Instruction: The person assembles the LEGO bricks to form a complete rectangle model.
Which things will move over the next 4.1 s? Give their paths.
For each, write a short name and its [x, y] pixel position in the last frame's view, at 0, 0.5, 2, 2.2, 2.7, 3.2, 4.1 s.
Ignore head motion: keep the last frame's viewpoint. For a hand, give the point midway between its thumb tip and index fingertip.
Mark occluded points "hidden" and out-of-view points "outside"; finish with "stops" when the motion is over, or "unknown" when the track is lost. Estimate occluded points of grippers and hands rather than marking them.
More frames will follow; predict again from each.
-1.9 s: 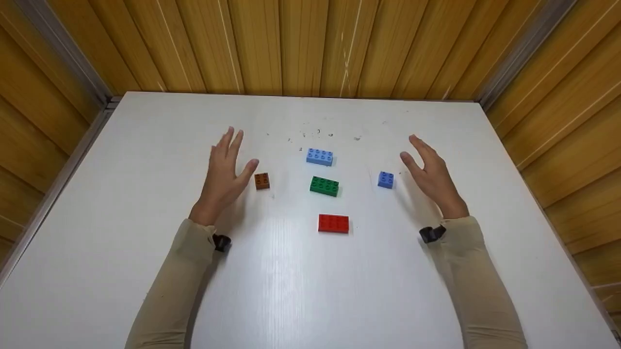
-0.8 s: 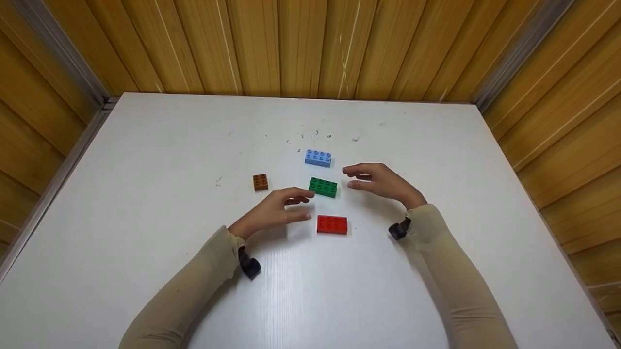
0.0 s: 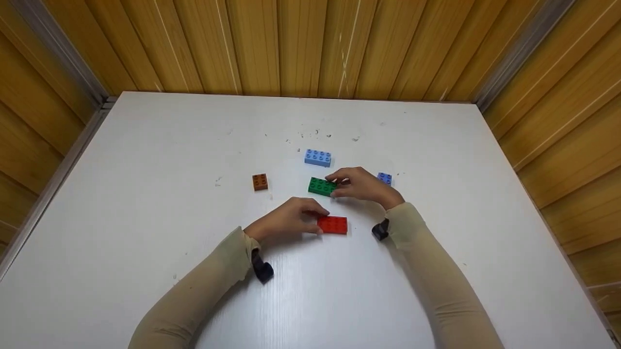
red 2x4 LEGO brick: [332, 225] [330, 224] [316, 216] [315, 215] [312, 213] [311, 211] [310, 205]
green 2x4 LEGO brick: [323, 187] [324, 187] [332, 192] [333, 193] [336, 195] [337, 196] [340, 200]
left hand: [331, 227] [329, 227] [315, 218] [314, 218] [311, 216] [309, 214] [309, 208]
right hand: [334, 191] [334, 192] [342, 196] [344, 197] [347, 199] [348, 201] [351, 205]

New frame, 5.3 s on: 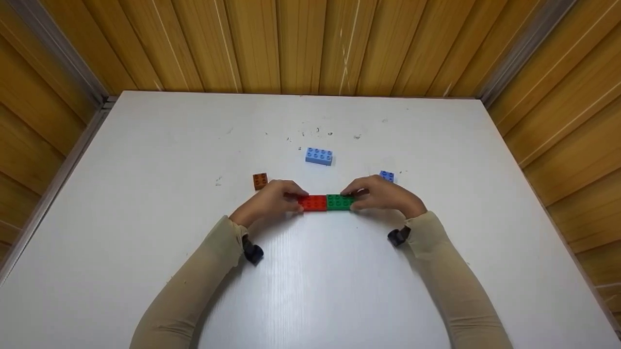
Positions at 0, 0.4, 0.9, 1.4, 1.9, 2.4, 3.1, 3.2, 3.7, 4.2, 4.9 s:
right hand: [352, 206] [352, 206] [352, 206] [348, 197] [346, 178] [340, 167] [334, 160] [334, 159] [330, 158] [329, 160] [333, 166]

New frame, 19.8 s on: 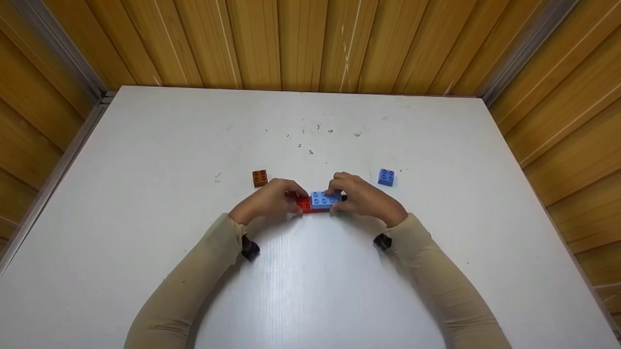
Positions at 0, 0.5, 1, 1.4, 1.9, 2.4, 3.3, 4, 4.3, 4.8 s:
left hand: [310, 208] [309, 206] [309, 204] [310, 204] [310, 203] [312, 202] [310, 197] [296, 184] [282, 180] [271, 180]
right hand: [335, 209] [334, 207] [333, 206] [334, 205] [333, 204] [335, 201] [335, 196] stops

